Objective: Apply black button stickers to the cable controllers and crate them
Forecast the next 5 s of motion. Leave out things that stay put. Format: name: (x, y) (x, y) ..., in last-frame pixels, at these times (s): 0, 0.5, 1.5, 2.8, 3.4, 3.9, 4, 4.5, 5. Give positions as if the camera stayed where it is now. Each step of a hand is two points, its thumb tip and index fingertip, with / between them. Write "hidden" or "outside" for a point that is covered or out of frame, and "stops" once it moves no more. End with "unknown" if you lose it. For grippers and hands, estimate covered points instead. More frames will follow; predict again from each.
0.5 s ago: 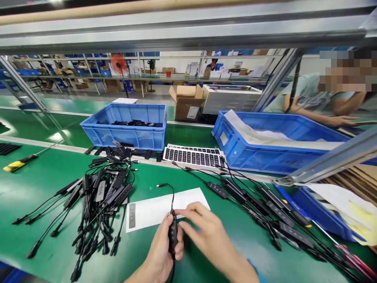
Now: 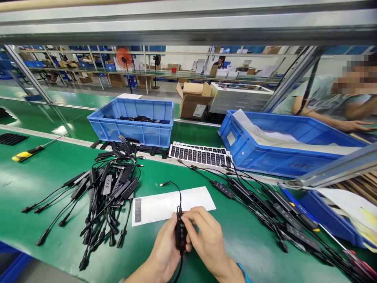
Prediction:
black cable controller: (181, 232) (171, 219) (188, 228) (125, 214) (115, 222) (130, 225) (133, 226) (151, 229) (175, 241)
black button sticker: (183, 233) (186, 232) (191, 229) (264, 154) hidden hidden hidden hidden hidden
black button sticker: (138, 210) (138, 210) (138, 210) (138, 210) (135, 214) (151, 216) (154, 217) (176, 220) (178, 242)
left hand: (179, 212)/(186, 224) (164, 201)/(175, 202) (200, 249)/(194, 217) (134, 220)/(128, 199) (125, 236)/(123, 209) (66, 212)/(87, 194) (91, 208)/(104, 196) (159, 245)/(157, 216) (181, 262)/(177, 233)

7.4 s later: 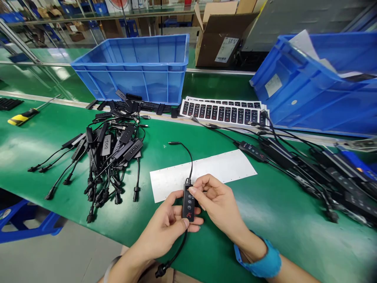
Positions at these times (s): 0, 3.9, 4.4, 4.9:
white sticker backing sheet: (203, 174) hidden (189, 195) (205, 204)
right hand: (190, 187)/(195, 191) (234, 103)/(226, 107) unknown

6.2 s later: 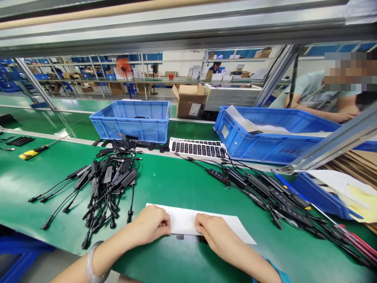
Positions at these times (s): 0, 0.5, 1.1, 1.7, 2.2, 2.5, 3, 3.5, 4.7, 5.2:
white sticker backing sheet: (197, 223) (196, 223) (199, 223) (201, 224) (203, 225) (195, 219) (190, 210) (184, 208) hidden hidden
left hand: (170, 230)/(170, 234) (168, 226)/(165, 230) (158, 222)/(157, 230) (147, 215)/(151, 222) (172, 218)/(166, 218) (168, 216)/(165, 217) (186, 217)/(189, 215) (203, 216)/(201, 216) unknown
right hand: (200, 224)/(200, 235) (198, 227)/(201, 237) (179, 224)/(180, 234) (179, 223)/(181, 233) (181, 217)/(181, 226) (206, 217)/(208, 228) (211, 226)/(215, 237) (224, 220)/(227, 231) unknown

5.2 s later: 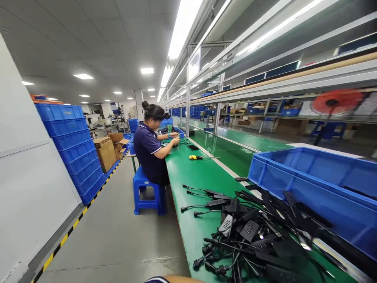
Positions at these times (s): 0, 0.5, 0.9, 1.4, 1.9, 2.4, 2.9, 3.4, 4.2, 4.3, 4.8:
black cable controller: hidden hidden hidden hidden (284, 249) (261, 181) hidden hidden hidden hidden hidden

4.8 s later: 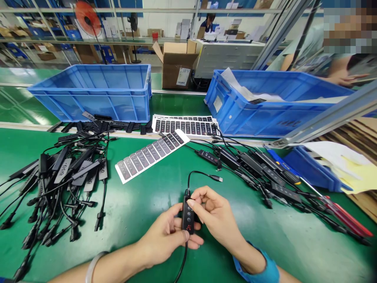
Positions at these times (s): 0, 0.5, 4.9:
left hand: (199, 235)/(197, 209) (199, 235)/(197, 209) (49, 158)/(61, 152)
right hand: (188, 199)/(191, 202) (187, 200)/(192, 201) (183, 149)/(182, 147)

